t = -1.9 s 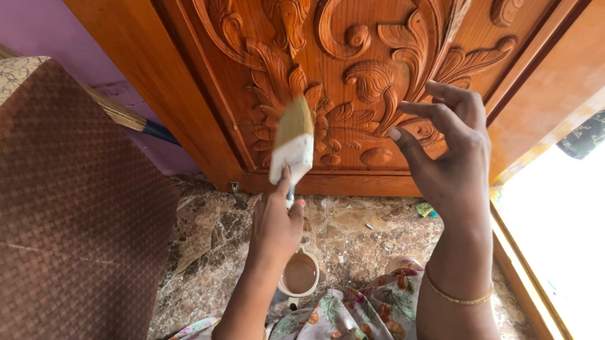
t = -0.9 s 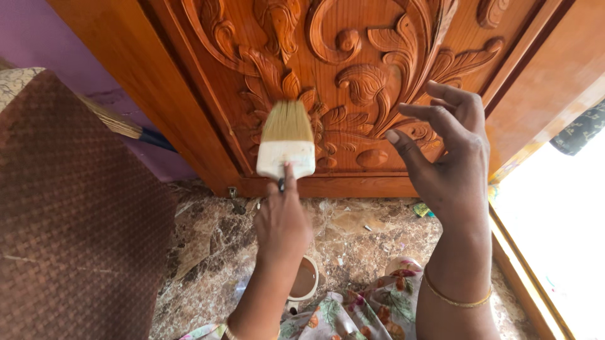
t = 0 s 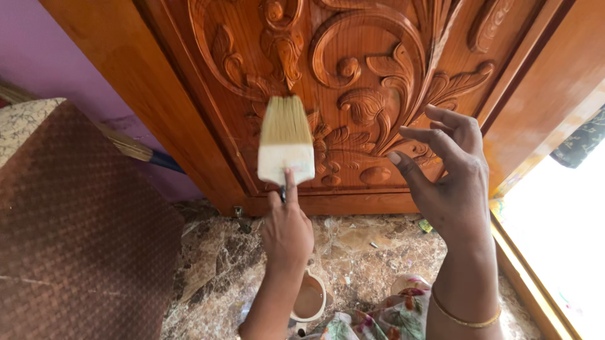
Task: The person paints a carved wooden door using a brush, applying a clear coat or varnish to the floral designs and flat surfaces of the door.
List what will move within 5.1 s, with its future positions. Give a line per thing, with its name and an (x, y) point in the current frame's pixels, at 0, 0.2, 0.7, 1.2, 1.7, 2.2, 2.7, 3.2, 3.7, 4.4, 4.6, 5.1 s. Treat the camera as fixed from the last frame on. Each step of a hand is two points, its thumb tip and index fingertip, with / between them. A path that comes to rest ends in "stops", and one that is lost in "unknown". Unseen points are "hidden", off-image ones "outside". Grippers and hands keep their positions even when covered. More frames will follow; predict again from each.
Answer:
white-handled paintbrush: (285, 161) (294, 189) (240, 145) (225, 154) (225, 160) (268, 171) (271, 183) (261, 171) (248, 164) (238, 183) (225, 163) (228, 168)
left hand: (293, 211)/(285, 168) (301, 229)/(289, 192) (262, 191)/(242, 156) (249, 197)/(229, 161) (245, 204)/(226, 167) (278, 223)/(261, 176) (286, 225)/(263, 186) (270, 221)/(256, 175) (252, 206)/(244, 167) (249, 229)/(236, 186) (244, 209)/(227, 170) (247, 211)/(230, 175)
right hand: (391, 156)/(404, 128) (394, 160)/(404, 133) (402, 138)/(391, 124) (414, 135)/(408, 127) (420, 132)/(415, 124) (421, 131)/(418, 126) (393, 139)/(388, 131) (378, 139)/(376, 131) (375, 143)/(379, 135) (376, 141)/(381, 134) (378, 139)/(383, 134) (397, 130)/(392, 126)

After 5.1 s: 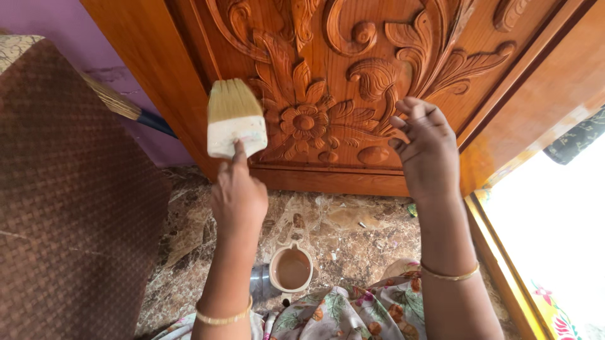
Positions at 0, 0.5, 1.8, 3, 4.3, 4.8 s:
white-handled paintbrush: (236, 135) (241, 147) (244, 158) (201, 136) (312, 161) (281, 97)
left hand: (251, 182)/(236, 143) (254, 189)/(239, 154) (256, 188)/(242, 165) (227, 168)/(210, 136) (312, 195)/(300, 162) (294, 155)/(276, 110)
right hand: (417, 111)/(411, 107) (492, 102)/(475, 97) (487, 104)/(477, 97) (501, 107)/(492, 97) (416, 117)/(423, 107) (442, 112)/(451, 102)

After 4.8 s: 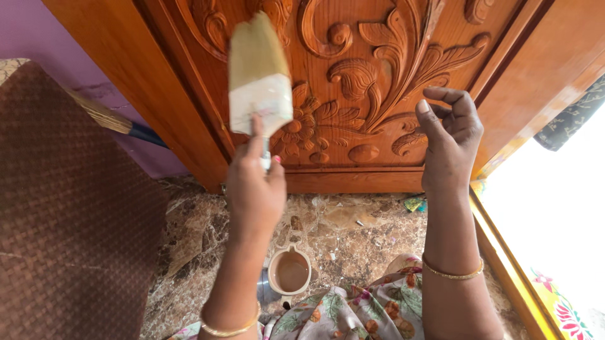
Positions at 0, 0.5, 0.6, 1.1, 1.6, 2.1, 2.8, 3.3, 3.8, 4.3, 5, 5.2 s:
white-handled paintbrush: (260, 104) (303, 158) (305, 140) (299, 140) (325, 156) (289, 166) (317, 162) (315, 155) (282, 170) (286, 177) (256, 154) (260, 128)
left hand: (278, 160)/(256, 117) (303, 201)/(291, 169) (312, 181)/(300, 152) (307, 177)/(291, 142) (323, 197)/(312, 162) (298, 203)/(286, 172) (323, 207)/(311, 169) (319, 201)/(309, 162) (286, 214)/(273, 178) (289, 212)/(276, 179) (277, 199)/(254, 170) (281, 169)/(257, 138)
right hand: (420, 105)/(428, 95) (428, 107)/(437, 96) (429, 107)/(438, 95) (436, 105)/(443, 95) (443, 104)/(452, 95) (445, 103)/(454, 94) (443, 104)/(452, 94) (445, 101)/(452, 93) (445, 102)/(454, 93) (428, 111)/(437, 100) (344, 209)/(343, 193) (371, 165)/(371, 156)

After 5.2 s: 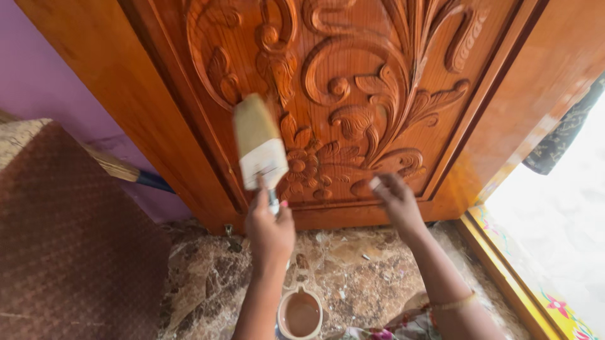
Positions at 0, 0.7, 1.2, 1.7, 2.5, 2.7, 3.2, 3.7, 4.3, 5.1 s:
white-handled paintbrush: (264, 164) (314, 196) (323, 195) (303, 194) (312, 196) (370, 184) (327, 194) (288, 198) (318, 200) (335, 194)
left hand: (286, 202)/(262, 174) (326, 225)/(324, 210) (342, 219)/(336, 205) (314, 211)/(314, 203) (318, 218)/(321, 212) (371, 210)/(374, 203) (336, 220)/(338, 210) (301, 214)/(299, 206) (334, 227)/(327, 213) (351, 224)/(345, 206)
right hand: (371, 193)/(371, 184) (404, 171)/(398, 174) (400, 173)/(398, 171) (412, 174)/(409, 173) (416, 174)/(415, 172) (416, 174)/(416, 172) (417, 173)/(416, 170) (414, 174)/(413, 172) (407, 173)/(406, 172) (410, 176)/(407, 174)

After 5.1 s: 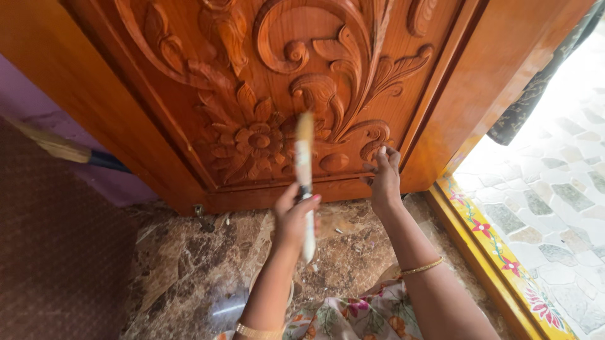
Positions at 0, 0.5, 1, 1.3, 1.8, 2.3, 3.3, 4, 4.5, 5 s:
white-handled paintbrush: (303, 170) (295, 168) (285, 150) (262, 172) (246, 172) (249, 178) (308, 161) (254, 172) (200, 188) (270, 161)
left hand: (320, 200)/(315, 182) (306, 195)/(307, 184) (293, 182)/(295, 175) (271, 199)/(275, 188) (255, 195)/(257, 184) (259, 197)/(261, 188) (320, 190)/(311, 175) (275, 197)/(267, 185) (235, 209)/(223, 190) (286, 202)/(271, 174)
right hand: (383, 149)/(380, 148) (386, 147)/(383, 147) (385, 146)/(384, 145) (386, 146)/(384, 145) (387, 143)/(385, 141) (388, 143)/(385, 143) (385, 143)/(383, 142) (384, 144)/(382, 143) (383, 143)/(382, 143) (373, 142)/(372, 142)

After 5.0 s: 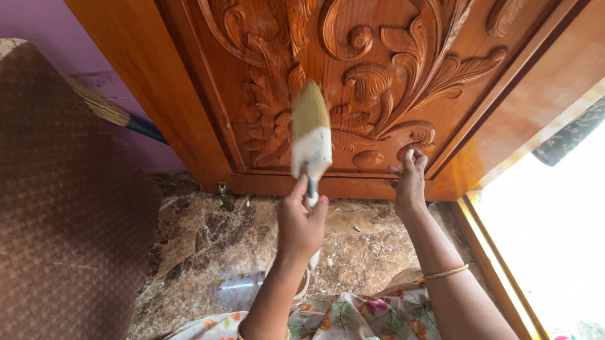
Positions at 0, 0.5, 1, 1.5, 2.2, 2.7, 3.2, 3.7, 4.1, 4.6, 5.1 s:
white-handled paintbrush: (311, 154) (295, 153) (272, 145) (234, 157) (252, 172) (267, 200) (231, 202) (180, 132) outside (185, 94) (237, 190)
left hand: (322, 197)/(309, 168) (307, 190)/(284, 158) (287, 183)/(266, 157) (256, 188)/(233, 166) (271, 196)/(250, 179) (277, 226)/(270, 210) (231, 222)/(233, 213) (171, 148)/(178, 141) (56, 22)/outside (189, 133)/(177, 97) (238, 219)/(229, 197)
right hand: (409, 151)/(406, 151) (396, 149)/(398, 146) (396, 149)/(397, 146) (399, 148)/(398, 147) (391, 151)/(394, 144) (384, 150)/(390, 145) (375, 145)/(381, 136) (366, 147)/(383, 129) (363, 144)/(382, 126) (364, 150)/(381, 132) (378, 181)/(390, 155)

